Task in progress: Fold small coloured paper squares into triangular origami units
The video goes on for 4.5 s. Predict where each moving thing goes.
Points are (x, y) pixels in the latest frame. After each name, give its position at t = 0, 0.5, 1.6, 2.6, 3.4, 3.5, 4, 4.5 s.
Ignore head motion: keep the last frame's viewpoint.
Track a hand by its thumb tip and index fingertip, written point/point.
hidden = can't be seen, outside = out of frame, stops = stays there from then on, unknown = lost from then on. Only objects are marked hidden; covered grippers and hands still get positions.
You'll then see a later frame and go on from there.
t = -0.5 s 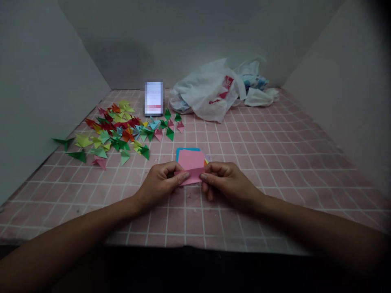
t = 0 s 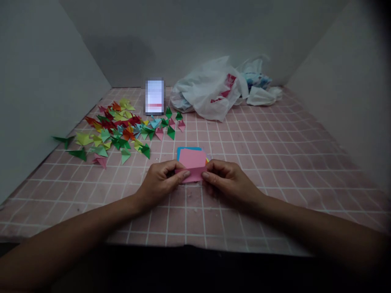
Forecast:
pink folded origami paper: (194, 174) (194, 179) (193, 185) (194, 183) (195, 176) (195, 182) (196, 177) (193, 184)
left hand: (189, 173)/(185, 180) (188, 172)/(188, 180) (193, 178)/(191, 182) (190, 178)/(187, 182) (194, 180)/(187, 182) stops
right hand: (200, 174)/(205, 178) (203, 176)/(194, 177) (201, 176)/(205, 182) (198, 177)/(206, 184) (199, 175)/(207, 185) (198, 178)/(204, 187) (202, 169)/(208, 175) (196, 179)/(201, 177)

